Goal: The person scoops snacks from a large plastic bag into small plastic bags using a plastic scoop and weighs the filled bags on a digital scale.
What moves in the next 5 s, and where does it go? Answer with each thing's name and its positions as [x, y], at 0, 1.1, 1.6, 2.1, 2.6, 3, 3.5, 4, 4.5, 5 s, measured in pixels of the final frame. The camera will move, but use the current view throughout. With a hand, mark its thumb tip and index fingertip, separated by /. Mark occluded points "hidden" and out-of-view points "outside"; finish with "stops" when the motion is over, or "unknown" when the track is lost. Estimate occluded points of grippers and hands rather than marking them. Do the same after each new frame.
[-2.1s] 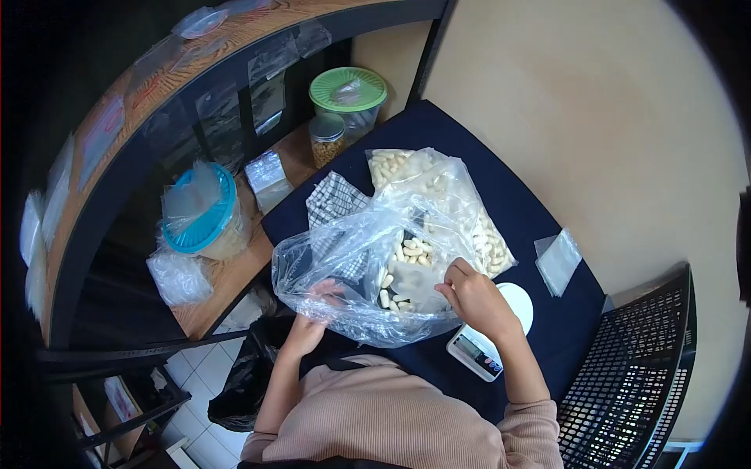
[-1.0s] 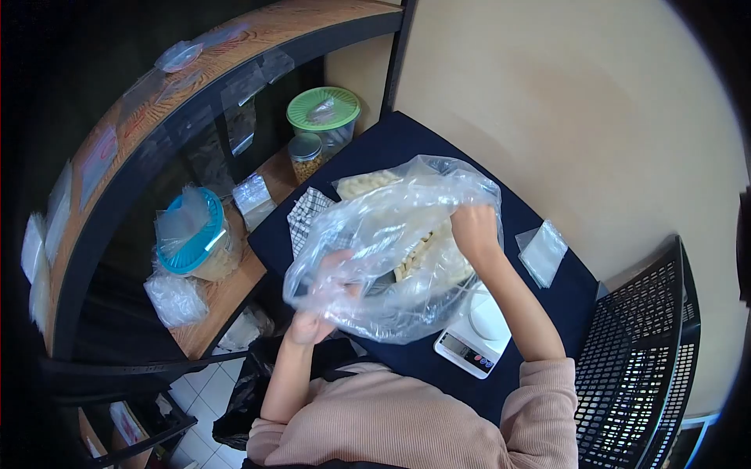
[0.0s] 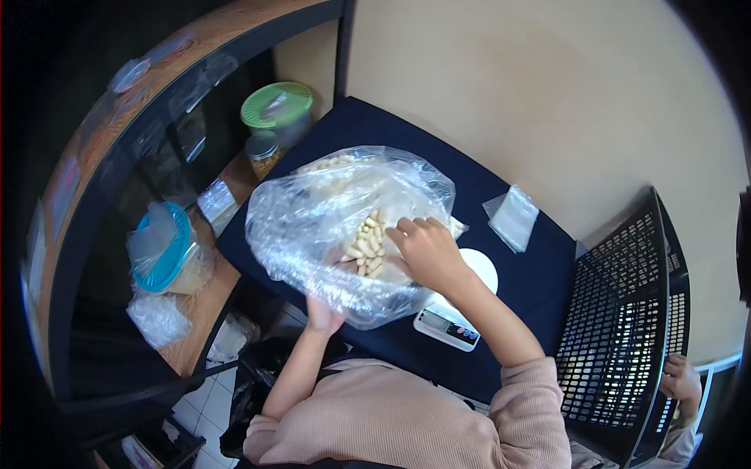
small clear plastic bag: [394, 266] [424, 290] [380, 276] [291, 322] [302, 357] [306, 335] [314, 359] [349, 383] [342, 375] [370, 380]
left hand: [310, 265]/[342, 248] [375, 315]/[362, 260] [341, 341]/[303, 330] [357, 380]/[328, 385] [339, 387]/[330, 387] [331, 373]/[324, 375] [301, 377]/[304, 386] [388, 395]/[332, 364] [360, 378]/[330, 357] [382, 394]/[359, 353]
right hand: [412, 238]/[409, 233] [487, 279]/[468, 282] [357, 356]/[364, 325] [357, 383]/[338, 375] [336, 382]/[336, 379] [336, 374]/[333, 369] [332, 352]/[336, 350] [349, 380]/[357, 372] [353, 386]/[349, 372] [439, 238]/[449, 215]

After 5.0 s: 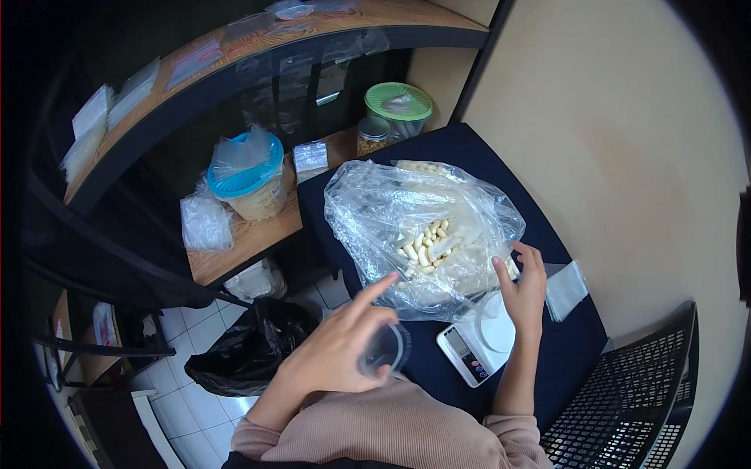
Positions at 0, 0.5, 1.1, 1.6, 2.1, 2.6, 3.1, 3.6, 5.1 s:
small clear plastic bag: [385, 348] [387, 349] [388, 351] [360, 344] [366, 329] [368, 330] [374, 329] [374, 319] [417, 249]
translucent plastic scoop: [439, 250] [439, 250] [439, 250] hidden hidden hidden [454, 238] [446, 254] [467, 230]
left hand: [387, 367]/[392, 315] [389, 367]/[389, 331] [390, 374]/[404, 328] [364, 371]/[379, 334] [374, 319]/[391, 281] [376, 315]/[389, 282] [380, 313]/[392, 280] [379, 314]/[387, 274] [427, 266]/[414, 215]
right hand: [499, 262]/[515, 246] [497, 252]/[499, 244] [435, 267]/[441, 254] [482, 226]/[495, 224] [481, 220]/[487, 214] [487, 215]/[489, 209] [484, 216]/[480, 217] [471, 236]/[466, 239] [522, 216]/[515, 216]

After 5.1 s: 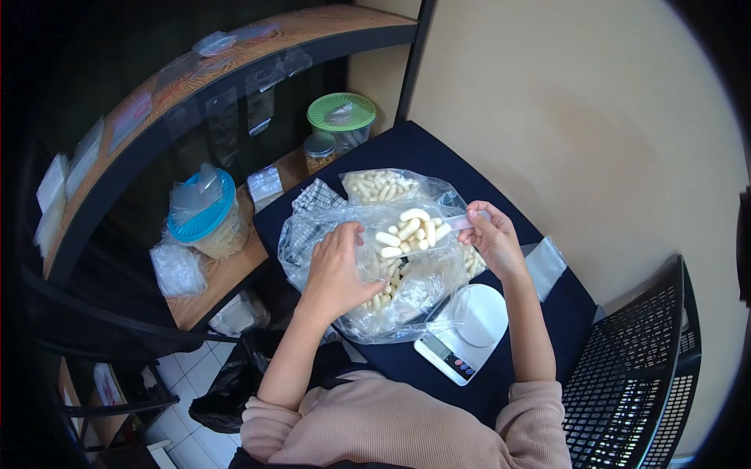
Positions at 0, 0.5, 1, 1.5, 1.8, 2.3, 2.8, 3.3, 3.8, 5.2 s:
small clear plastic bag: [368, 265] [385, 253] [388, 254] [283, 320] [309, 351] [330, 345] [337, 341] [339, 339] [327, 340] [368, 261]
translucent plastic scoop: [420, 233] [418, 232] [423, 233] [423, 257] [420, 255] [420, 255] [391, 274] [393, 275] [400, 266] [407, 225]
left hand: [382, 280]/[359, 231] [395, 273]/[381, 222] [400, 271]/[385, 212] [303, 342]/[261, 259] [326, 378]/[322, 333] [348, 358]/[341, 310] [357, 352]/[350, 302] [356, 352]/[348, 298] [343, 357]/[335, 306] [380, 276]/[360, 224]
right hand: [473, 209]/[466, 210] [457, 202]/[453, 198] [464, 204]/[461, 201] [453, 249]/[454, 242] [432, 243]/[428, 236] [439, 247]/[436, 241] [418, 258]/[413, 257] [428, 257]/[423, 256] [448, 253]/[442, 250] [464, 203]/[461, 192]

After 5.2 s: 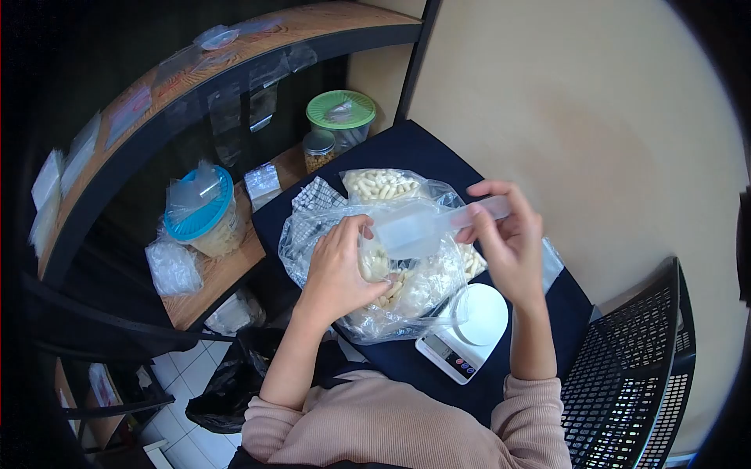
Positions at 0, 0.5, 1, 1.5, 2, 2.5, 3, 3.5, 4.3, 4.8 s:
small clear plastic bag: [374, 261] [302, 358] [344, 350] [313, 347] [367, 287] [353, 282] [391, 330] [495, 323] [482, 330] [446, 322]
translucent plastic scoop: [420, 227] [412, 246] [391, 276] [411, 261] [395, 278] [421, 254] [414, 267] stops
left hand: [386, 277]/[367, 225] [320, 378]/[318, 334] [357, 369]/[354, 326] [337, 376]/[325, 322] [382, 301]/[360, 253] [378, 297]/[343, 247] [366, 334]/[439, 265] [476, 351]/[486, 311] [484, 338]/[491, 304] [423, 297]/[437, 296]
right hand: [475, 206]/[472, 195] [439, 245]/[438, 240] [430, 257]/[425, 254] [462, 248]/[458, 247] [436, 263]/[433, 256] [470, 242]/[471, 236] [423, 306]/[419, 294] [529, 323]/[533, 306] [510, 308]/[511, 298] [442, 298]/[439, 279]

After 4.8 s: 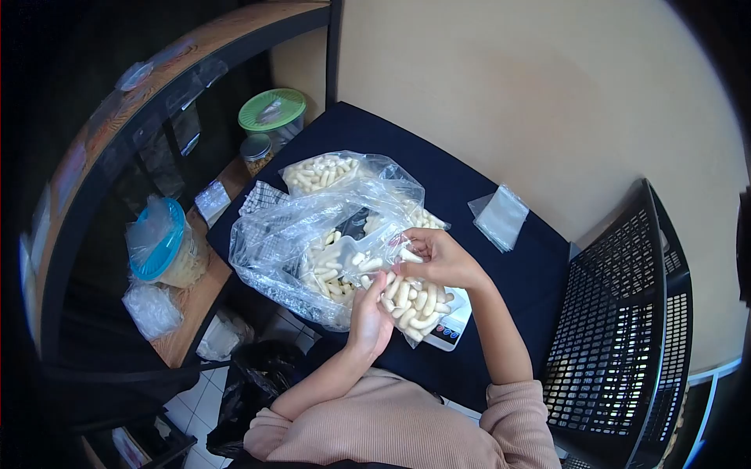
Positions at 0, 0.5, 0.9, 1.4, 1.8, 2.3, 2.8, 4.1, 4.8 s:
small clear plastic bag: [408, 293] [406, 293] [432, 296] [473, 270] [458, 272] [458, 269] [457, 268] [391, 292] [395, 298]
left hand: [378, 273]/[394, 268] [366, 267]/[392, 264] [405, 279]/[406, 266] [414, 348]/[413, 342] [398, 283]/[398, 272] [414, 272]/[407, 256] [381, 321]/[378, 319] [371, 276]/[372, 279] [350, 266]/[365, 287]
right hand: [397, 269]/[391, 251] [394, 253]/[393, 258] [459, 274]/[456, 269] [507, 267]/[502, 267] [490, 266]/[485, 268] [498, 259]/[485, 261] [507, 261]/[492, 263] [385, 272]/[384, 241] [367, 264]/[367, 251]

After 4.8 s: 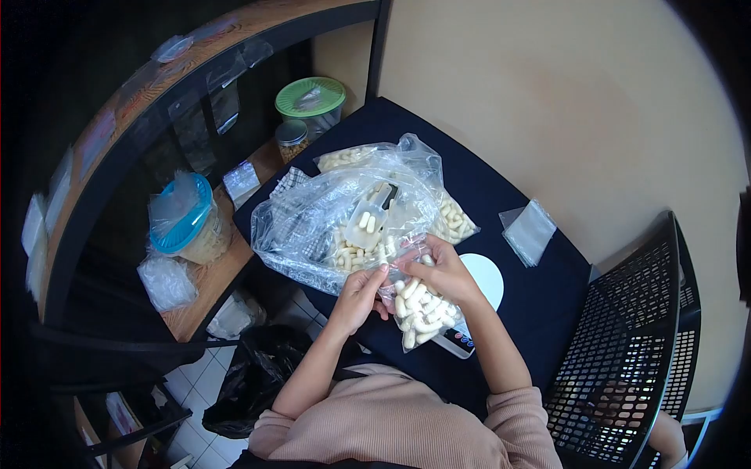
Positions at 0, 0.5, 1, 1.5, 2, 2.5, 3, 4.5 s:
small clear plastic bag: [420, 301] [430, 297] [485, 274] [482, 277] [482, 277] [482, 277] [473, 289] [398, 294]
left hand: [381, 265]/[392, 287] [379, 267]/[397, 279] [396, 318]/[397, 326] [389, 337]/[382, 332] [387, 340]/[380, 334] [386, 340]/[379, 335] [453, 304]/[437, 246] [388, 261]/[395, 253]
right hand: [399, 265]/[400, 252] [420, 252]/[419, 245] [516, 262]/[523, 259] [550, 289]/[534, 285] [548, 283]/[534, 282] [532, 276]/[530, 279] [505, 271]/[517, 235] [394, 255]/[396, 251]

